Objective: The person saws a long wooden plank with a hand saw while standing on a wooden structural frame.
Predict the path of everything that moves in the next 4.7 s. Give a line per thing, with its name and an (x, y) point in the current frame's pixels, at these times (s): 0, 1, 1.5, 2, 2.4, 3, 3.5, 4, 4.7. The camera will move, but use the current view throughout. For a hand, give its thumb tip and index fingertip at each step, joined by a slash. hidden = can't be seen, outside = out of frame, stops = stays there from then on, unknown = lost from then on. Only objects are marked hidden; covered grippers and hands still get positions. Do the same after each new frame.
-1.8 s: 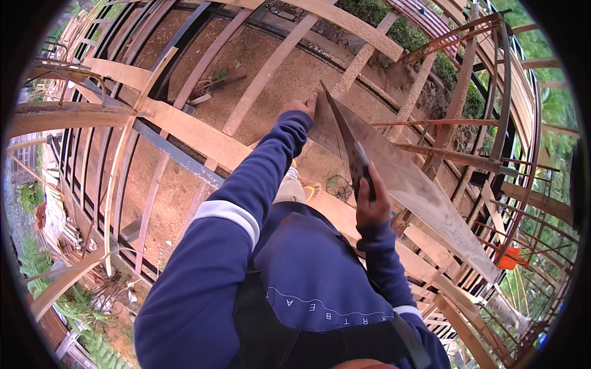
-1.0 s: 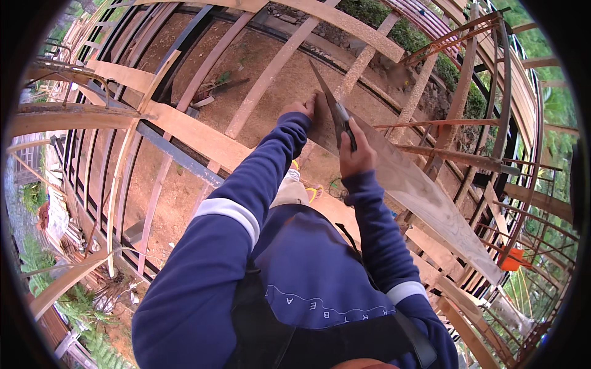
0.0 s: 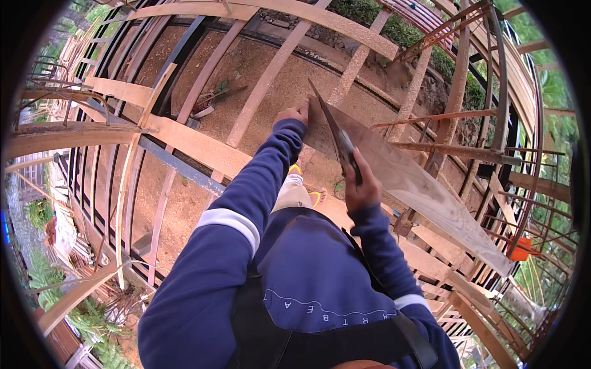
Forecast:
hand saw with black handle: (339, 137) (353, 162) (354, 163) (354, 160) (353, 161) (345, 131) (342, 119) (413, 147) (410, 163)
left hand: (308, 99)/(300, 113) (307, 98)/(300, 113) (310, 99)/(302, 113) (312, 96)/(305, 112) (311, 100)/(304, 114) (313, 96)/(307, 109) (316, 101)/(309, 114) (316, 107)/(305, 96) (312, 107)/(304, 100)
right hand: (351, 165)/(356, 147) (361, 196)/(367, 179) (366, 201)/(373, 183) (367, 202)/(374, 185) (366, 198)/(373, 180) (358, 160)/(365, 143) (355, 147)/(360, 133) (414, 188)/(424, 178) (408, 197)/(420, 196)

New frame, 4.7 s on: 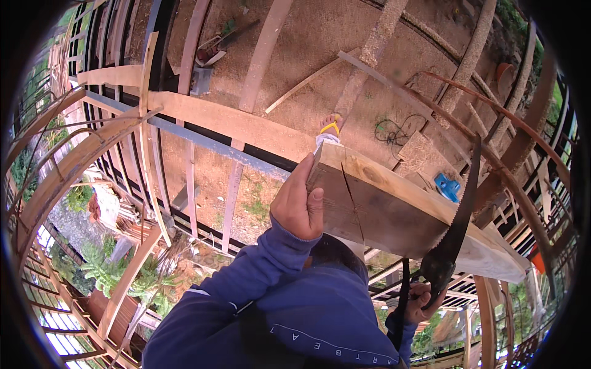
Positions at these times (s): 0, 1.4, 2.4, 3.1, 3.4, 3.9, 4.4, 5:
hand saw with black handle: (457, 231) (357, 276) (357, 240) (362, 266) (361, 299) (356, 291) (353, 294) (359, 273)
left hand: (320, 186)/(307, 157) (334, 155)/(313, 134) (335, 154)/(316, 131) (336, 133)/(322, 132) (334, 135)/(322, 131) (340, 127)/(316, 119) (334, 129)/(310, 118) (340, 132)/(315, 121)
right hand: (428, 295)/(447, 281) (352, 321)/(369, 313) (355, 291)/(374, 281) (362, 294)/(376, 284) (361, 317)/(372, 316) (354, 308)/(367, 305) (346, 308)/(359, 309) (354, 285)/(371, 281)

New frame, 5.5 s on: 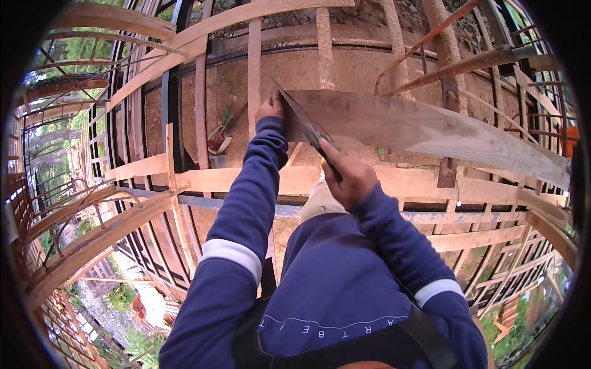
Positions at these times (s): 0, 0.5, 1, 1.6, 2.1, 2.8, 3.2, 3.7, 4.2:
hand saw with black handle: (307, 126) (325, 141) (333, 146) (300, 101) (302, 109) (314, 125) (319, 139) (308, 113) (293, 101)
left hand: (278, 88)/(275, 102) (279, 87)/(274, 102) (277, 84)/(274, 98) (281, 83)/(276, 98) (279, 83)/(276, 99) (281, 84)/(278, 98) (280, 83)/(282, 96) (284, 81)/(288, 91) (283, 78)/(286, 89)
right hand: (326, 166)/(324, 140) (346, 188)/(346, 162) (353, 190)/(353, 165) (320, 143)/(319, 118) (322, 146)/(318, 120) (334, 157)/(333, 130) (346, 169)/(342, 144) (333, 136)/(332, 112) (320, 121)/(319, 97)

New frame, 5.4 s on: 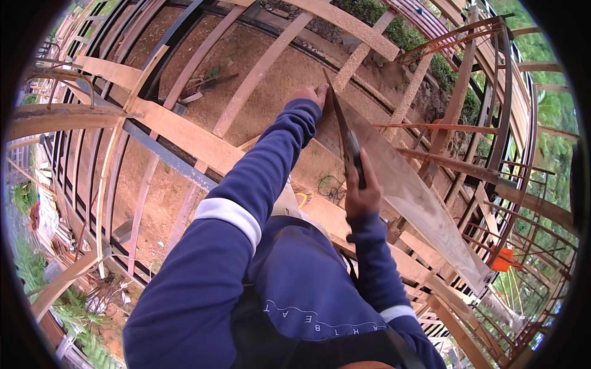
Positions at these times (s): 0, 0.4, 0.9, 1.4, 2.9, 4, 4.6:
hand saw with black handle: (347, 137) (349, 154) (349, 131) (349, 110) (344, 107) (351, 117) (349, 125)
right hand: (354, 168)/(364, 149) (357, 191)/(367, 171) (356, 162)/(366, 144) (355, 139)/(364, 125) (350, 132)/(361, 113) (359, 149)/(368, 133) (359, 159)/(367, 142)

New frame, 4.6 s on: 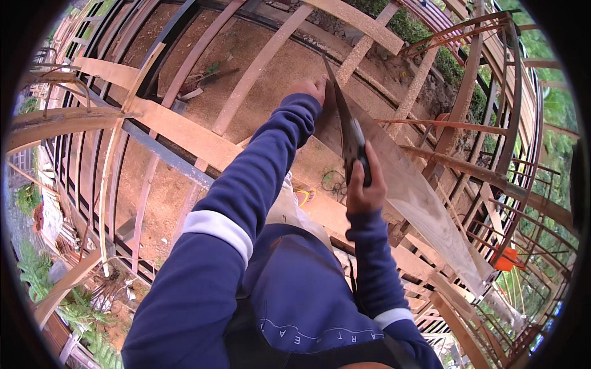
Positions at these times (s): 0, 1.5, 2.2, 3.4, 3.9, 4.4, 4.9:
hand saw with black handle: (349, 127) (353, 182) (348, 153) (348, 163) (345, 178) (344, 194) (363, 206)
left hand: (325, 76)/(315, 89) (321, 72)/(308, 85) (324, 71)/(310, 83) (316, 77)/(303, 88) (308, 75)/(289, 87) (306, 72)/(289, 87) (319, 78)/(298, 79)
right hand: (360, 166)/(369, 146) (357, 222)/(366, 204) (351, 197)/(364, 179) (349, 205)/(360, 189) (345, 217)/(358, 199) (345, 234)/(358, 217) (370, 263)/(377, 242)

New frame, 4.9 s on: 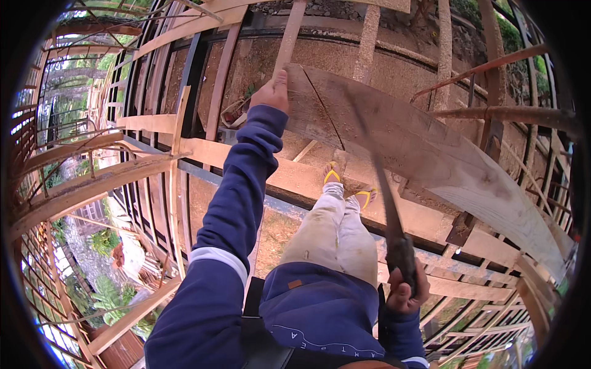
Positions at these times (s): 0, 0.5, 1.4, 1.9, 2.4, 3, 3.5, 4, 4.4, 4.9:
hand saw with black handle: (390, 208) (423, 188) (357, 168) (353, 157) (351, 161) (357, 172) (362, 204) (363, 213) (362, 217) (357, 188)
left hand: (283, 69)/(275, 80) (334, 220)/(338, 210) (283, 72)/(285, 86) (280, 71)/(284, 83) (279, 66)/(280, 79) (280, 68)/(282, 80) (276, 66)/(279, 78) (279, 70)/(281, 82) (276, 71)/(278, 84) (282, 68)/(283, 80)
right hand: (401, 287)/(417, 255) (422, 273)/(442, 241) (377, 235)/(386, 203) (371, 219)/(383, 193) (366, 211)/(375, 186) (373, 223)/(380, 198) (375, 248)/(381, 224) (372, 252)/(379, 229) (373, 258)/(378, 236) (370, 239)/(378, 215)

